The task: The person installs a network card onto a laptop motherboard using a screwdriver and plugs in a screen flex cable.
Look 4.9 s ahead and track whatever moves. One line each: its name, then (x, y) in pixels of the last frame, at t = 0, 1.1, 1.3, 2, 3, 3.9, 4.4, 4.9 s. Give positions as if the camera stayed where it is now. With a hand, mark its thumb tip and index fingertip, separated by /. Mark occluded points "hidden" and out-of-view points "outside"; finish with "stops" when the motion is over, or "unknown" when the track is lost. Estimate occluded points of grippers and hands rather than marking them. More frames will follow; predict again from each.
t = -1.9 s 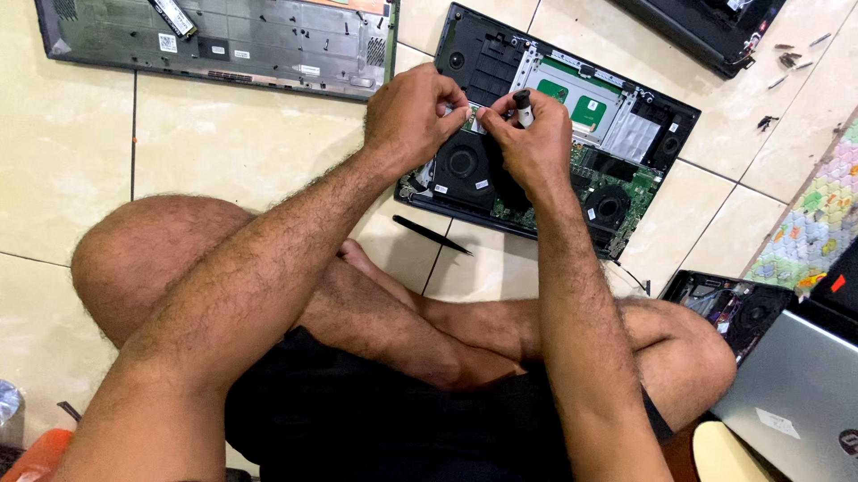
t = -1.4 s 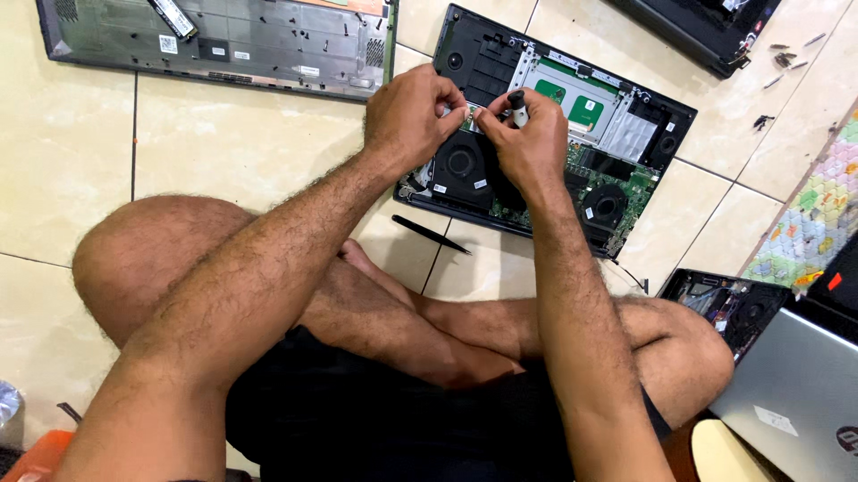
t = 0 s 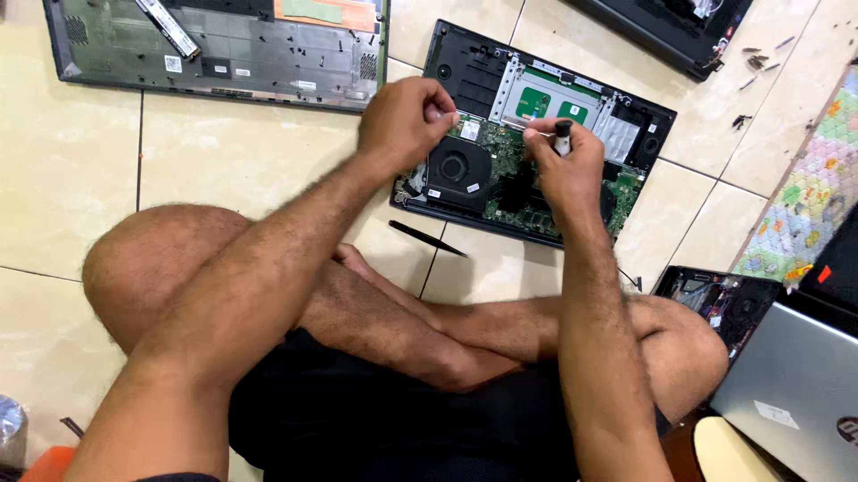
black and silver precision screwdriver: (562, 138) (503, 184) (477, 216) (466, 243) (560, 276) stops
thin black screen flex cable: (627, 277) (627, 277) (627, 277) (627, 277) (629, 241) (628, 224) (602, 224) (598, 217)
left hand: (460, 115)/(450, 112) (438, 137)/(433, 129) (433, 109)/(432, 107) (430, 177)/(419, 172) (516, 239)/(547, 158) (622, 245)/(619, 237) (619, 246)/(610, 240) (605, 251)/(606, 243)
right hand: (528, 130)/(526, 127) (476, 180)/(476, 174) (463, 219)/(459, 194) (481, 248)/(482, 240) (629, 262)/(632, 240) (639, 236)/(654, 233) (614, 255)/(617, 249) (613, 252)/(616, 246)

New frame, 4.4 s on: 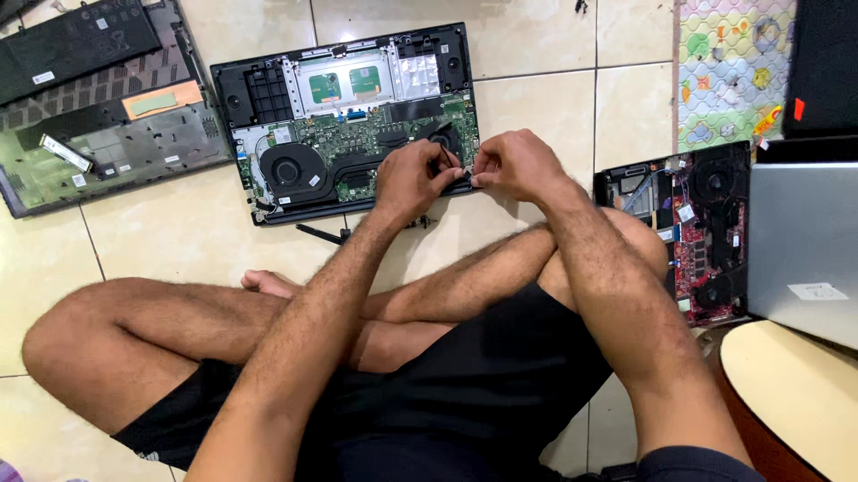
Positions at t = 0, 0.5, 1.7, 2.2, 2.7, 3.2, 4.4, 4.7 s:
thin black screen flex cable: (453, 161) (449, 156) (448, 167) (448, 170) (444, 179) (441, 180) (458, 177) (440, 176)
left hand: (461, 171)/(449, 170) (459, 183)/(456, 175) (463, 187)/(458, 178) (461, 187)/(459, 176) (458, 191)/(453, 183) (451, 198)/(452, 189) (468, 181)/(462, 177) (462, 186)/(451, 184)

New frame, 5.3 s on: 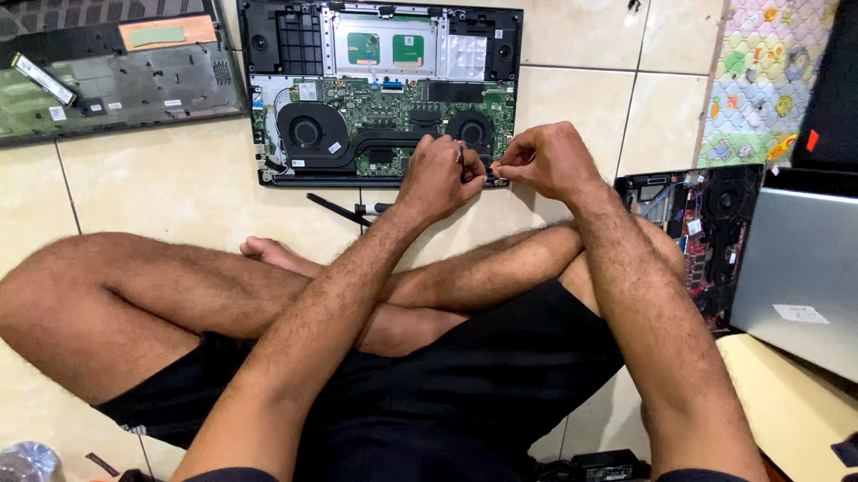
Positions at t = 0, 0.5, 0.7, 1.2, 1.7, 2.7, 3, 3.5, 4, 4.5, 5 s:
thin black screen flex cable: (466, 163) (466, 171) (466, 168) (473, 163) (497, 155) (511, 141) (512, 139) (513, 145) (471, 160) (469, 168) (476, 173)
left hand: (485, 179)/(477, 177) (483, 184)/(479, 180) (485, 186)/(480, 181) (483, 179)/(482, 172) (486, 165)/(493, 157) (485, 173)/(485, 167) (487, 171)/(485, 164) (486, 171)/(484, 162) (485, 178)/(485, 168) stops

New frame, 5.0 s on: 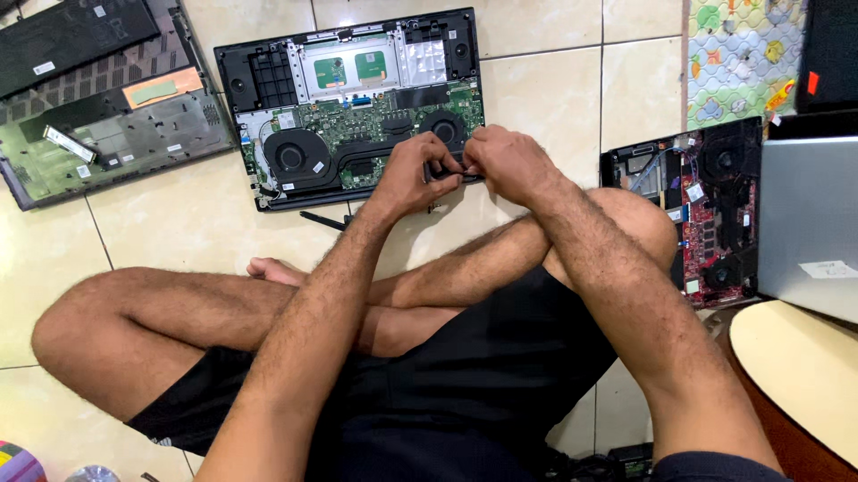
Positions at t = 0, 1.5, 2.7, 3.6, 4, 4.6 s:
thin black screen flex cable: (452, 170) (474, 155) (473, 128) (478, 134) (459, 140) (462, 125)
left hand: (456, 179)/(458, 169) (470, 157)/(467, 157) (464, 169)/(458, 162) (469, 166)/(459, 159) (448, 148)/(448, 132) (464, 126)/(456, 122)
right hand: (472, 171)/(479, 168) (478, 177)/(480, 160) (471, 158)/(485, 157) (470, 158)/(490, 157) (470, 145)/(471, 135) (473, 147)/(475, 138)

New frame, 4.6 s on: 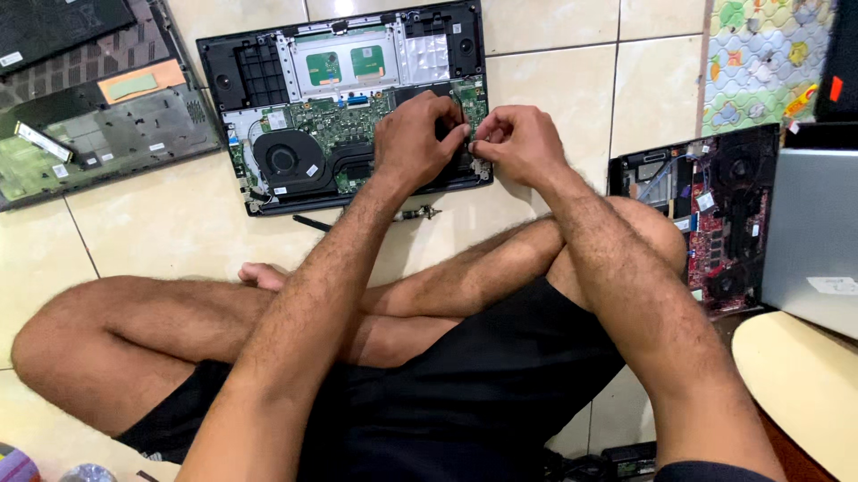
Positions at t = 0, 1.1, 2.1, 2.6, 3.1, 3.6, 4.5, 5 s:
thin black screen flex cable: (465, 127) (468, 110) (459, 104) (465, 109) (462, 106) (463, 105) (460, 107) (464, 91)
left hand: (468, 130)/(459, 125) (457, 81)/(464, 83) (447, 82)/(448, 78) (462, 101)/(472, 79) (462, 98)/(457, 81) (464, 97)/(457, 90) (455, 102)/(456, 97) (458, 84)/(462, 77)
right hand: (476, 150)/(479, 140) (477, 136)/(478, 131) (472, 132)/(477, 130) (477, 130)/(480, 128) (471, 121)/(484, 114) (468, 119)/(468, 116) (469, 116)/(465, 114) (463, 78)/(462, 57)

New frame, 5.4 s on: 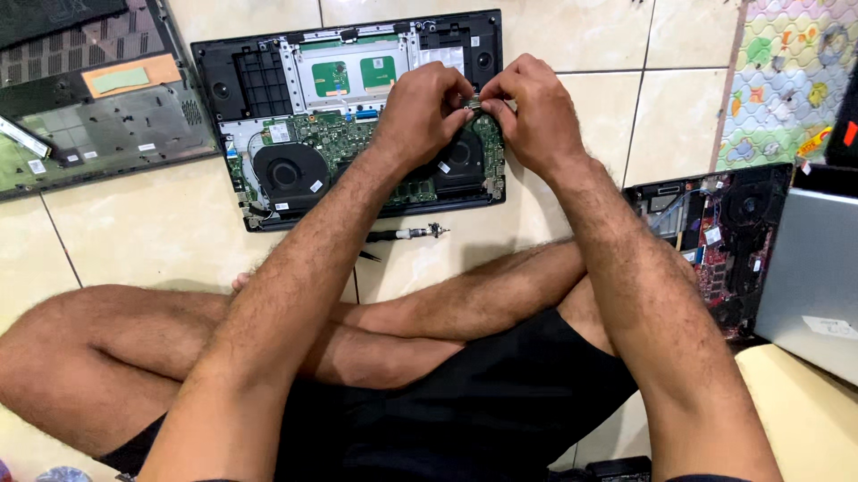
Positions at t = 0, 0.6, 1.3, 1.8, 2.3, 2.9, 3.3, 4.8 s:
left hand: (472, 114)/(467, 105) (464, 112)/(466, 99) (461, 112)/(469, 103) (473, 111)/(468, 105) (470, 106)/(465, 106) (465, 120)/(463, 113) (474, 117)/(460, 115) (409, 209)/(408, 150)
right hand: (486, 102)/(486, 98) (485, 109)/(483, 106) (484, 105)/(482, 101) (482, 105)/(483, 100) (486, 104)/(484, 100) (479, 102)/(484, 88) (481, 101)/(486, 95) (469, 200)/(466, 174)

